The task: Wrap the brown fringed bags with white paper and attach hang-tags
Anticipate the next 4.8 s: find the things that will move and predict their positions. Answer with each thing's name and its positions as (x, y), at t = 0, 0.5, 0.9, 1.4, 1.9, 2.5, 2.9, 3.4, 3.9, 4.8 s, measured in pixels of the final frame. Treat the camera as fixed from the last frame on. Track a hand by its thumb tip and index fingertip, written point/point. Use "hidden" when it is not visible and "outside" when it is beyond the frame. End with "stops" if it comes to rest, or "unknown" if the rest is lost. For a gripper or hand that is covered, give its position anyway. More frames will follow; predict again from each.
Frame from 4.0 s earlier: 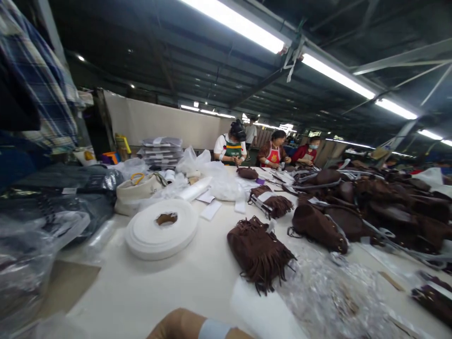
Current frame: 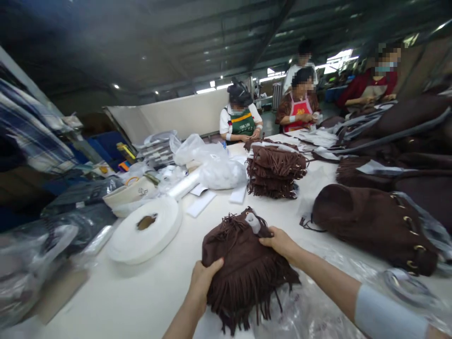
right hand: (260, 242)/(259, 239) outside unknown

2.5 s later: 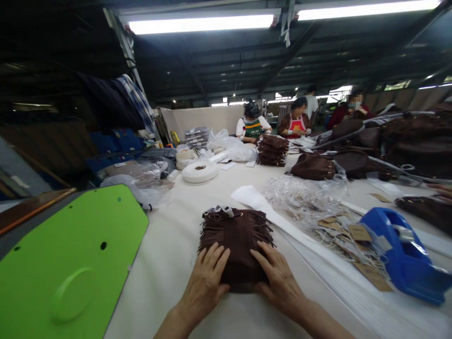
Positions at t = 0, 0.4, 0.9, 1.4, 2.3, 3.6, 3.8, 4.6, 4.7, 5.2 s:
brown fringed bag: (237, 247) (236, 246) (232, 256) (220, 255) (221, 261) (216, 271) (216, 271) (236, 308) (236, 306) (238, 302)
left hand: (216, 283)/(226, 253) (226, 264)/(224, 257) (222, 264)/(216, 260) (211, 245)/(207, 241) (226, 290)/(216, 286) (184, 309)/(177, 296) (170, 301)/(175, 289) (196, 317)/(199, 313) (203, 319)/(204, 315) (220, 325)/(220, 309)
right hand: (265, 278)/(252, 251) (277, 258)/(255, 246) (271, 268)/(268, 252) (250, 268)/(251, 233) (247, 272)/(253, 243) (248, 284)/(247, 279) (249, 285)/(246, 281) (286, 305)/(257, 300) (290, 306)/(262, 301) (271, 309)/(263, 308)

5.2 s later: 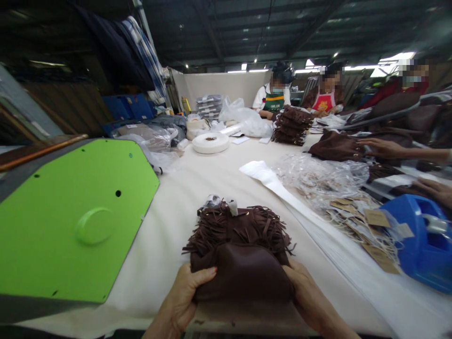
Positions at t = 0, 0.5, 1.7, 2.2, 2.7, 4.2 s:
brown fringed bag: (240, 256) (240, 248) (236, 245) (238, 249) (235, 238) (239, 237)
left hand: (222, 270)/(222, 259) (212, 271)/(197, 257) (214, 267)/(204, 261) (215, 262)/(211, 266) (206, 250)/(200, 253) (217, 251)/(208, 247)
right hand: (272, 266)/(263, 264) (269, 256)/(259, 242) (278, 261)/(275, 239) (271, 262)/(269, 247) (270, 255)/(271, 231) (267, 247)/(274, 243)

